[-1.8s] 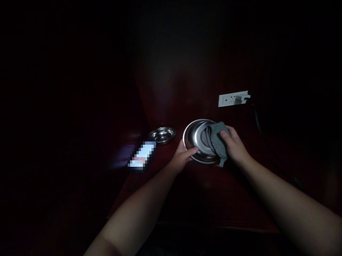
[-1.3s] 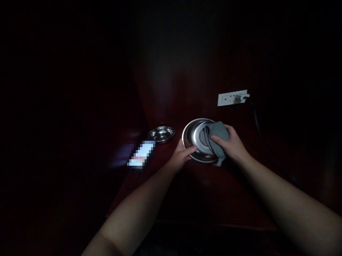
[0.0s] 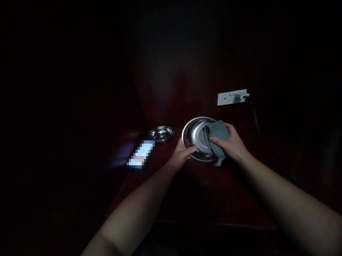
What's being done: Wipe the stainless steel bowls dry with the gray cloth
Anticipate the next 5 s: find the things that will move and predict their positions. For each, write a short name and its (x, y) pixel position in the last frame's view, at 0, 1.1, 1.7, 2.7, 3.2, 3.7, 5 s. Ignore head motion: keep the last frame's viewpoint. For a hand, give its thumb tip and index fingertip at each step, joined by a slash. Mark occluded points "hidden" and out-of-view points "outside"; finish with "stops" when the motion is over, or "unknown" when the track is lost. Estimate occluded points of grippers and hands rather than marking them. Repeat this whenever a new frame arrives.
left hand: (198, 147)/(192, 136) (196, 144)/(191, 134) (193, 143)/(190, 135) (197, 147)/(193, 136) (194, 143)/(191, 135) (190, 140)/(190, 135) (194, 144)/(193, 136)
right hand: (209, 139)/(219, 124) (219, 129)/(216, 125) (216, 129)/(215, 126) (218, 128)/(217, 126) (217, 129)/(214, 126) (215, 130)/(213, 126) (220, 127)/(218, 127)

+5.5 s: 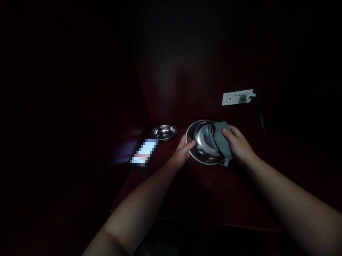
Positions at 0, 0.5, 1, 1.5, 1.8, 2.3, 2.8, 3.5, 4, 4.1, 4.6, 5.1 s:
right hand: (222, 129)/(221, 127) (221, 129)/(220, 127) (221, 129)/(220, 128) (221, 129)/(221, 127) (222, 130)/(224, 126) (222, 130)/(223, 128) (221, 129)/(222, 128) (221, 130)/(222, 127) (221, 130)/(223, 121) (221, 130)/(220, 123) (220, 130)/(218, 126) (220, 130)/(220, 128)

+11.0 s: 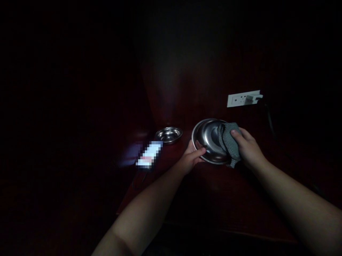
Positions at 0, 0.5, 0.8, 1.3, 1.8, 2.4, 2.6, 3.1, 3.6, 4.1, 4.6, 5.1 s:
left hand: (206, 150)/(203, 139) (204, 147)/(202, 138) (204, 146)/(201, 136) (203, 144)/(200, 137) (201, 144)/(200, 138) (198, 142)/(199, 137) (199, 144)/(202, 140) (209, 152)/(206, 141) (204, 146)/(202, 139) (200, 143)/(199, 136) (203, 148)/(204, 139) (203, 146)/(202, 136)
right hand: (232, 132)/(229, 128) (228, 133)/(228, 129) (227, 133)/(227, 129) (226, 134)/(225, 129) (225, 134)/(224, 130) (229, 132)/(230, 127) (235, 129)/(238, 126) (233, 130)/(238, 129) (229, 133)/(233, 129) (226, 134)/(228, 131) (234, 130)/(236, 130) (231, 131)/(233, 130)

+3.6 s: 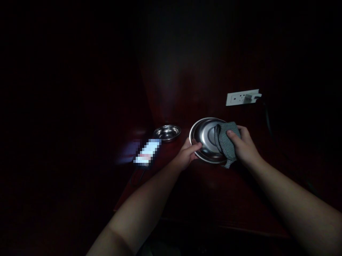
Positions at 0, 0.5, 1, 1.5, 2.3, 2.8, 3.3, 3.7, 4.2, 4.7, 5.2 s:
stainless steel bowl: (211, 141) (209, 144) (211, 140) (210, 140) (209, 149) (210, 144) (209, 144) (209, 146) (210, 148) (210, 153) (210, 156)
left hand: (202, 145)/(200, 137) (198, 141)/(197, 135) (201, 146)/(202, 138) (201, 145)/(200, 135) (193, 139)/(196, 135) (197, 145)/(199, 137) (195, 142)/(197, 137) stops
right hand: (227, 132)/(231, 128) (224, 133)/(226, 130) (232, 129)/(234, 129) (228, 130)/(231, 129) (221, 134)/(223, 133) (226, 130)/(228, 132) (224, 130)/(226, 131) (224, 131)/(225, 131) (223, 132)/(223, 132) (220, 134)/(220, 134) (219, 134)/(219, 134)

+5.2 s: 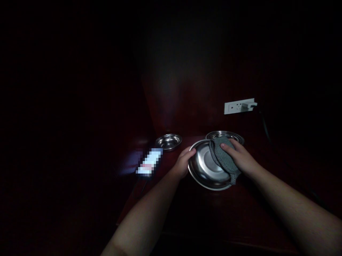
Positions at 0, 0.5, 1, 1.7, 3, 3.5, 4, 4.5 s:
stainless steel bowl: (212, 165) (212, 160) (215, 155) (214, 156) (214, 153) stops
gray cloth: (226, 156) (228, 151) (232, 147) (229, 151) (230, 146) (229, 147) stops
left hand: (196, 149)/(200, 147) (190, 145)/(200, 145) (199, 153)/(202, 150) (202, 154)/(202, 147) (205, 156)/(204, 149) (202, 153)/(203, 148) stops
right hand: (220, 143)/(219, 142) (225, 140)/(224, 140) (231, 138)/(234, 141) (226, 140)/(230, 142) (231, 137)/(236, 140) (229, 138)/(234, 141) (227, 140)/(231, 140) (225, 141)/(231, 141)

